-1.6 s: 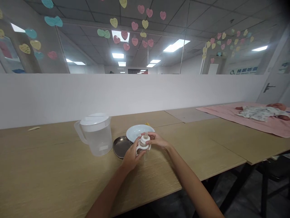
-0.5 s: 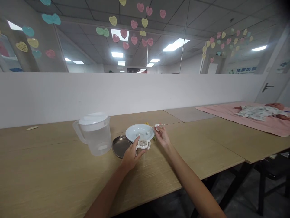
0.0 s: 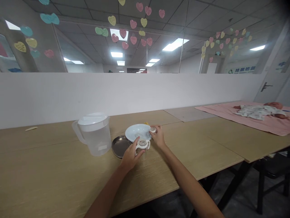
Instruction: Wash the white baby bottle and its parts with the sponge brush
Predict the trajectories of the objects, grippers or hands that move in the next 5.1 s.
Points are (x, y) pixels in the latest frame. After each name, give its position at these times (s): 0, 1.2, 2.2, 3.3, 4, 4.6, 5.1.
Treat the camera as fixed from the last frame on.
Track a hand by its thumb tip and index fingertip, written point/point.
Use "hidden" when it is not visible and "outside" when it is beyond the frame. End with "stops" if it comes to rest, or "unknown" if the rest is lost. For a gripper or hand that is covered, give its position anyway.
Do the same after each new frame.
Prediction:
clear pitcher with white lid: (96, 134) (96, 134) (96, 134) (96, 134) (96, 134) (95, 132) (100, 130)
left hand: (143, 150)/(139, 138) (143, 150)/(140, 138) (143, 150)/(140, 138) (143, 151)/(140, 138) (123, 139)/(112, 132) (109, 137)/(81, 140) (108, 139)/(87, 136)
right hand: (149, 131)/(150, 127) (149, 130)/(153, 129) (149, 135)/(148, 128) (150, 134)/(146, 125) (145, 135)/(144, 140) (144, 137)/(146, 146) (145, 138)/(147, 146)

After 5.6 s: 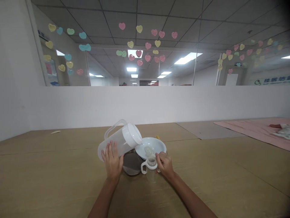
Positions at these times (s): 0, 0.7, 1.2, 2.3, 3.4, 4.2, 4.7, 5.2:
weighted straw with round top: hidden hidden hidden hidden (153, 151) (143, 139) (144, 133) (147, 130)
clear pitcher with white lid: (120, 142) (122, 139) (128, 141) (108, 142) stops
yellow sponge brush with green handle: (158, 137) (158, 137) (158, 137) (158, 137) (158, 137) (163, 133) (165, 131) (158, 133)
left hand: (122, 153)/(115, 142) (126, 151)/(110, 142) (127, 154)/(116, 145) (120, 149)/(97, 148) (153, 150)/(150, 155) (147, 143)/(146, 132) (144, 133)/(143, 129) (147, 131)/(146, 127)
right hand: (157, 155)/(159, 164) (156, 155)/(157, 164) (156, 155)/(158, 165) (157, 155)/(159, 165) (168, 155)/(168, 155) unknown

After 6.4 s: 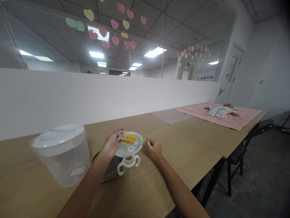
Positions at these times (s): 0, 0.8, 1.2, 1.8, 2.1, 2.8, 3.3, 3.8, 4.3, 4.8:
weighted straw with round top: (122, 136) (118, 132) (111, 135) (101, 163) hidden hidden hidden hidden (101, 165) (101, 165)
clear bottle cap: hidden hidden hidden hidden (123, 150) (121, 139) (121, 139) (122, 143) (110, 144) (108, 145)
left hand: (123, 131)/(122, 128) (125, 132)/(125, 128) (113, 136)/(113, 135) (109, 138)/(103, 145) (126, 149)/(122, 151) (121, 147)/(123, 137) (118, 144)/(124, 138) (123, 147)/(123, 139) (114, 137)/(113, 142) unknown

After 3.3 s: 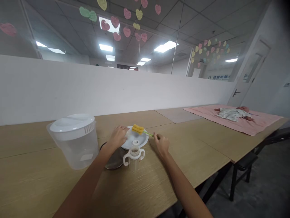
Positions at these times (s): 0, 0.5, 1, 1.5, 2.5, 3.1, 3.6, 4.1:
clear bottle cap: (127, 132) (128, 135) (116, 135) (115, 136) (112, 138) (114, 146) (129, 129) (139, 135)
left hand: (124, 136)/(130, 131) (129, 139)/(129, 132) (121, 129)/(119, 134) unknown

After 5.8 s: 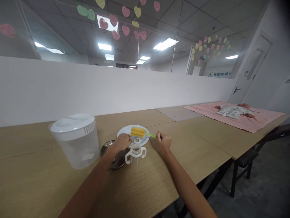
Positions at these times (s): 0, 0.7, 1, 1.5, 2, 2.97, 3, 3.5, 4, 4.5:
clear silicone nipple: hidden (130, 128) (132, 126) (122, 127) (113, 145) (115, 140) (115, 140) (113, 150) hidden hidden

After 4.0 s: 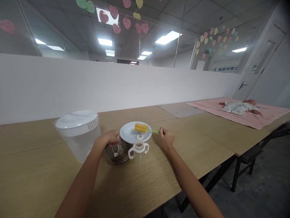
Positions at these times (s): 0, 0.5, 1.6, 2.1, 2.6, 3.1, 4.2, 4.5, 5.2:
baby bottle with white handles: (139, 152) (139, 152) (139, 152) (139, 152) (139, 152) (139, 152) (139, 153) (143, 150) (132, 127)
white screw collar: (140, 137) hidden (137, 126) (129, 122) (118, 147) (120, 144) (120, 152) stops
yellow sponge brush with green handle: (147, 130) (148, 128) (150, 126) (156, 126) (153, 130) (151, 131) (154, 128) (157, 125) (154, 127)
right hand: (162, 128)/(160, 134) (163, 127)/(161, 133) (164, 127)/(162, 135) (170, 128)/(167, 137) (168, 128)/(166, 137) (167, 129)/(165, 137) (168, 128)/(167, 137) (170, 127)/(169, 136) (166, 127)/(166, 136)

